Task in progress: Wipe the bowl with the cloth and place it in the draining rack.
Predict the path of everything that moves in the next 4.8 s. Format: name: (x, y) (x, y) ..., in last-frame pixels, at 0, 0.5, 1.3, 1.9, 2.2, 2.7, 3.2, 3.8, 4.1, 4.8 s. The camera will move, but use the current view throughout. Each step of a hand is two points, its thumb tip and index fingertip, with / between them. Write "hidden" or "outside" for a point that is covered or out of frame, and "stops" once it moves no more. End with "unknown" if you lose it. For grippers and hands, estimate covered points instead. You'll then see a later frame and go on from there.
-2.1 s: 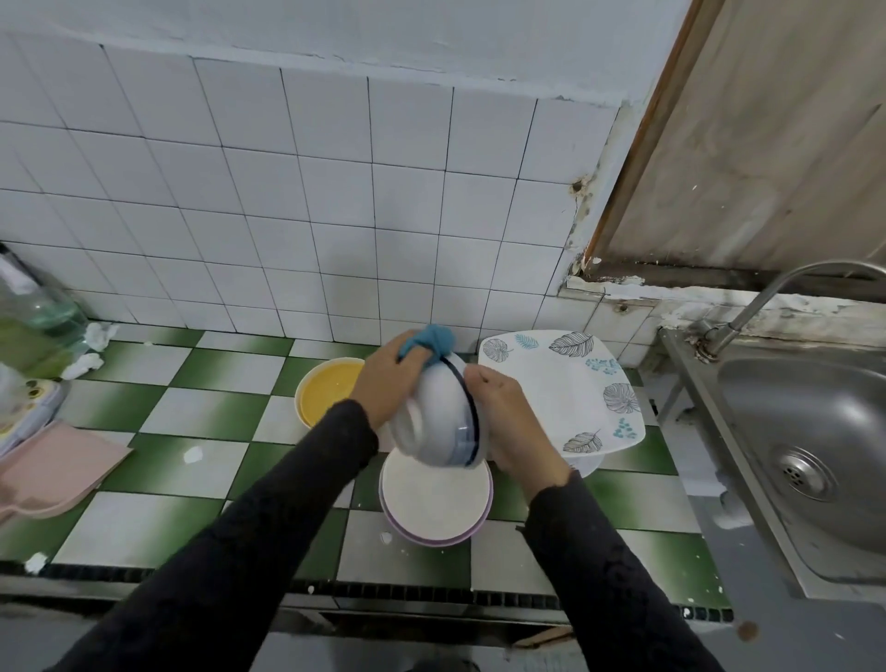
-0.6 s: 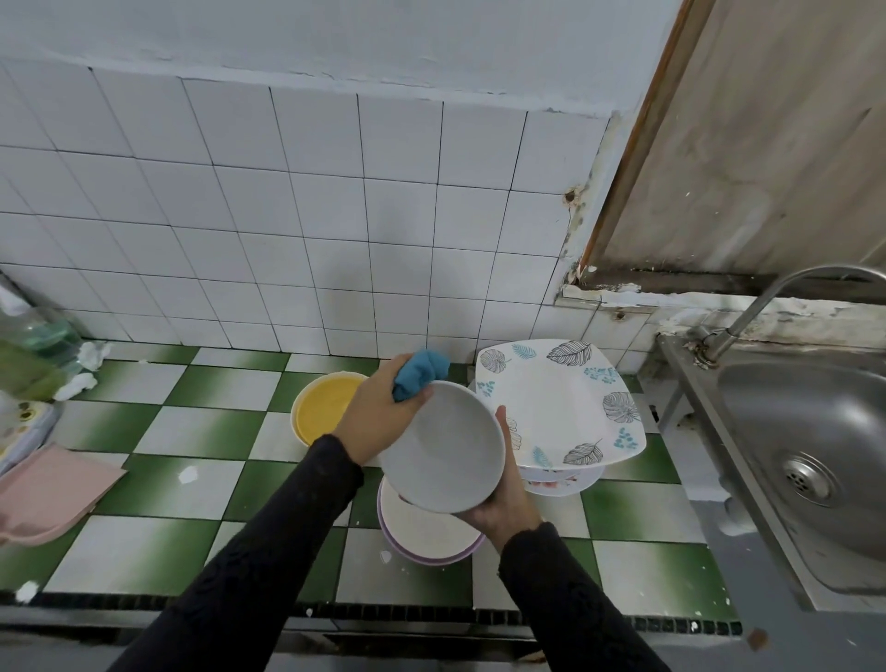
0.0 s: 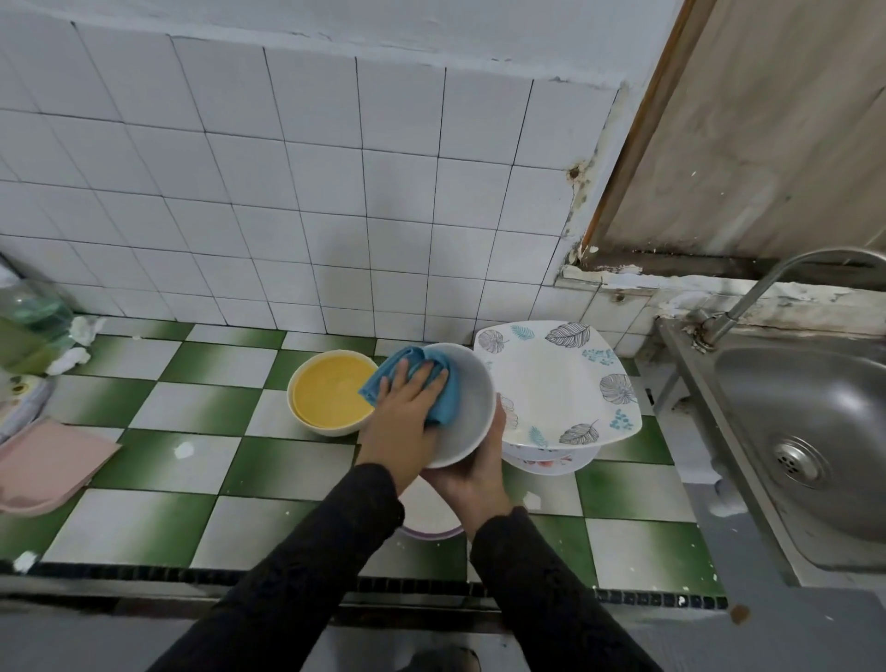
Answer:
blue cloth: (419, 380) (458, 432) (428, 431) (853, 557) outside outside outside outside outside outside
white bowl with blue stripes: (451, 405) (437, 406) (507, 476) outside outside outside outside outside outside outside
left hand: (432, 411)/(440, 360) (464, 449)/(471, 436) (442, 430)/(439, 408) (851, 582)/(870, 547) outside outside outside outside outside outside
right hand: (478, 389)/(411, 399) (485, 388)/(443, 393) (573, 480)/(531, 448) outside outside outside outside outside outside outside

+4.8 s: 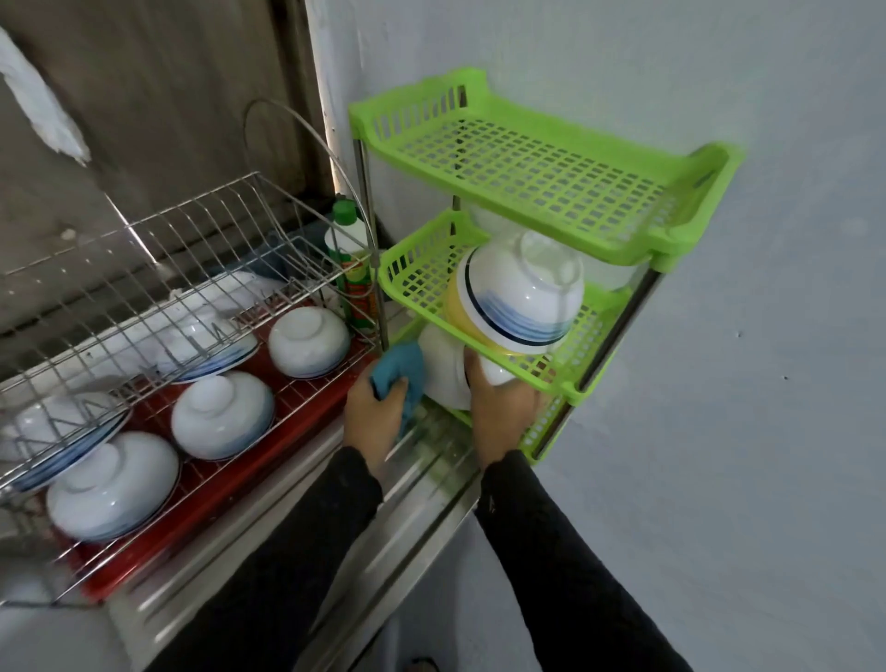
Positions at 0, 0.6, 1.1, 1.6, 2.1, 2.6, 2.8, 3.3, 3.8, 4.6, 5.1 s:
blue cloth: (400, 374) (354, 406) (60, 669) outside hidden hidden hidden hidden hidden hidden hidden
left hand: (402, 383)/(394, 363) (358, 417)/(350, 390) outside/(44, 637) unknown
right hand: (467, 345)/(522, 337) (443, 395)/(510, 379) (152, 638)/(214, 538) outside unknown

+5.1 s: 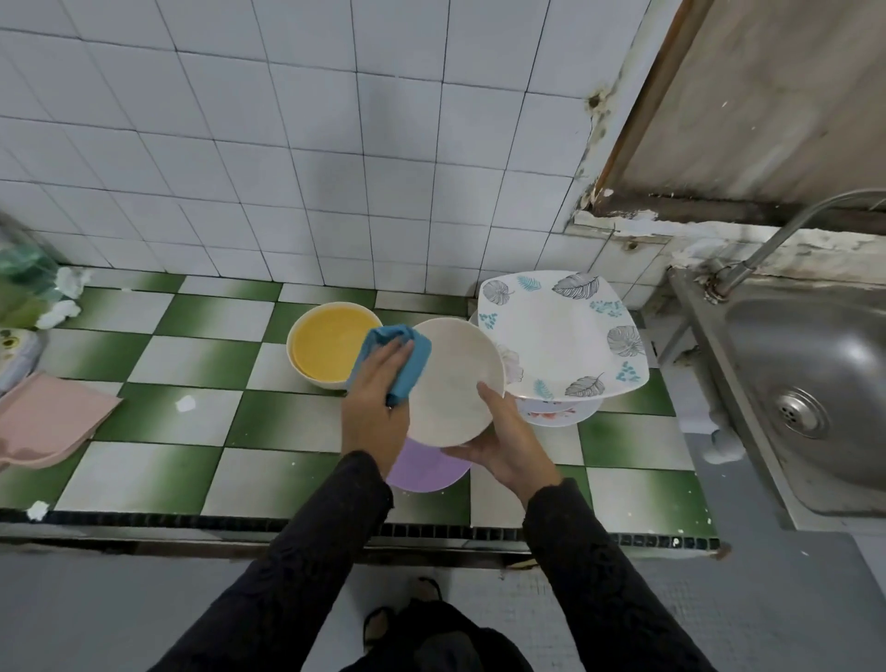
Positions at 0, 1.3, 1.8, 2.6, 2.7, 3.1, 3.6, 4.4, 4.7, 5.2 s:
blue cloth: (395, 359) (467, 363) (433, 345) (487, 371) (485, 350) (433, 308) (462, 359) (455, 306) (444, 330) (483, 392)
plain cream bowl: (448, 381) (440, 353) (418, 362) (455, 346) (447, 348) (463, 352) (447, 349) (455, 354) (445, 359) (465, 355)
left hand: (403, 387)/(404, 343) (464, 347)/(459, 324) (461, 364)/(436, 317) (503, 358)/(502, 349) (498, 340)/(501, 336) (436, 322)/(425, 281) (465, 383)/(471, 344) (453, 326)/(457, 290) (437, 355)/(459, 320) (493, 384)/(498, 376)
right hand: (471, 386)/(475, 383) (497, 349)/(442, 352) (480, 352)/(431, 359) (501, 345)/(466, 348) (499, 347)/(456, 344) (511, 352)/(453, 354) (497, 345)/(451, 347) (504, 344)/(451, 347) (493, 350)/(446, 351) (519, 357)/(470, 349)

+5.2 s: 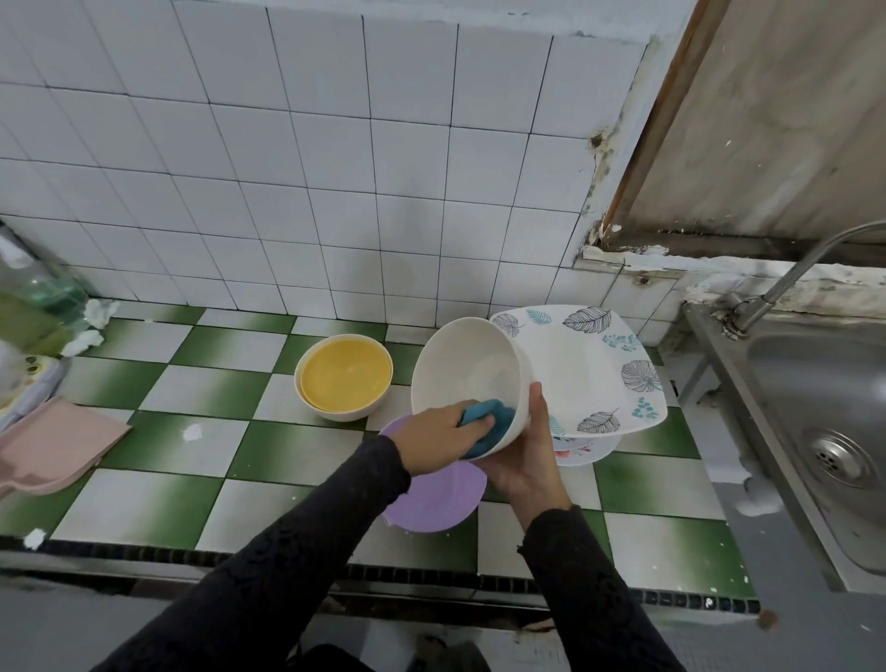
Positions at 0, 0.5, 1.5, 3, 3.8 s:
blue cloth: (487, 424) (437, 348) (488, 420) (463, 322) (400, 388)
plain cream bowl: (469, 385) (454, 395) (475, 370) (476, 369) (474, 355)
left hand: (497, 415)/(504, 408) (439, 354)/(428, 324) (504, 444)/(506, 407) (477, 342)/(479, 299) (405, 338)/(424, 345)
right hand: (523, 386)/(475, 380) (500, 385)/(453, 387) (535, 368)/(489, 374) (484, 360)/(459, 361) (545, 350)/(522, 335)

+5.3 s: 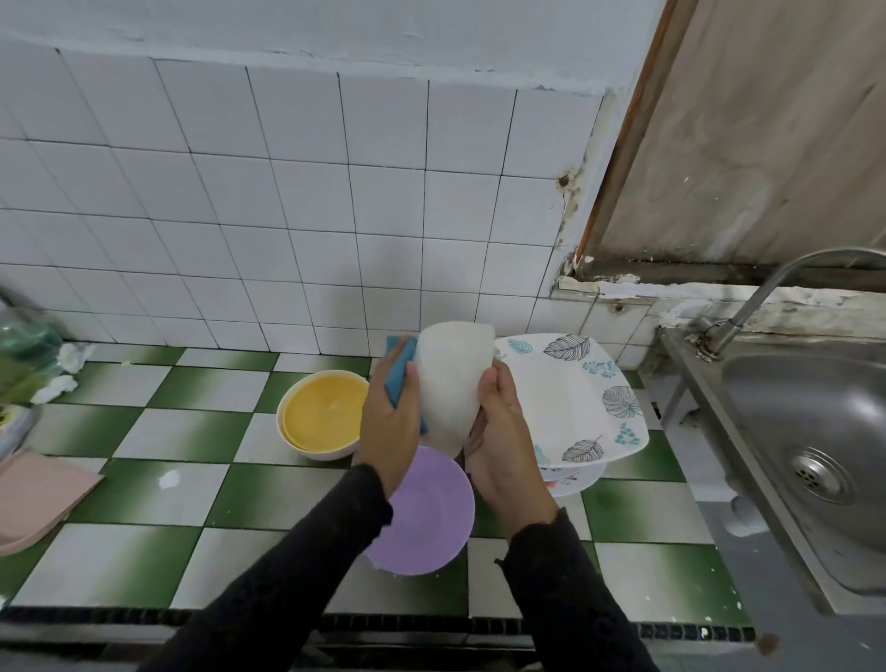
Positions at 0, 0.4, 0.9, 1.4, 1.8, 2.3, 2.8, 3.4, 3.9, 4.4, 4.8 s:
blue cloth: (400, 369) (440, 348) (380, 369) (430, 380) (394, 341) (399, 391) (536, 409) outside outside outside outside
plain cream bowl: (454, 384) (455, 424) (456, 381) (475, 368) (447, 392) (464, 431) (643, 486) outside outside outside outside
left hand: (410, 362)/(410, 336) (451, 356)/(466, 340) (387, 363)/(390, 346) (457, 411)/(466, 365) (408, 358)/(406, 317) (417, 400)/(420, 363) (543, 409)/(560, 378) outside outside outside outside
right hand: (484, 368)/(466, 352) (479, 376)/(455, 386) (524, 382)/(503, 381) (512, 367)/(496, 352) (536, 375)/(525, 402) (528, 416)/(456, 429) (740, 524)/(662, 466) outside unknown

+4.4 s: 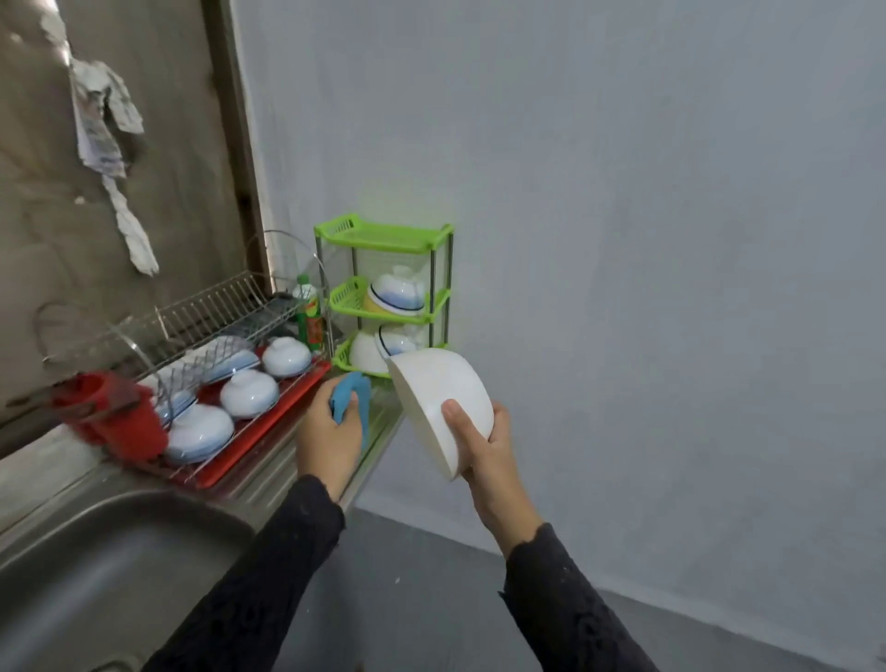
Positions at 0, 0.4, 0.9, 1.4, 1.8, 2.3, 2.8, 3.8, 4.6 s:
blue cloth: (352, 398) (364, 277) (355, 229) (350, 233) (340, 263) (287, 352) outside hidden hidden
plain cream bowl: (442, 407) (425, 267) (411, 189) (389, 219) (403, 220) (403, 220) hidden hidden hidden
left hand: (350, 395)/(354, 376) (365, 275)/(364, 265) (355, 226)/(355, 217) (350, 232)/(349, 222) (340, 260)/(334, 248) (291, 352)/(278, 333) outside unknown
right hand: (445, 409)/(464, 401) (430, 262)/(446, 262) (419, 190)/(427, 183) (374, 226)/(399, 200) (378, 221)/(372, 201) (315, 339)/(301, 328) (194, 611)/(164, 601) unknown

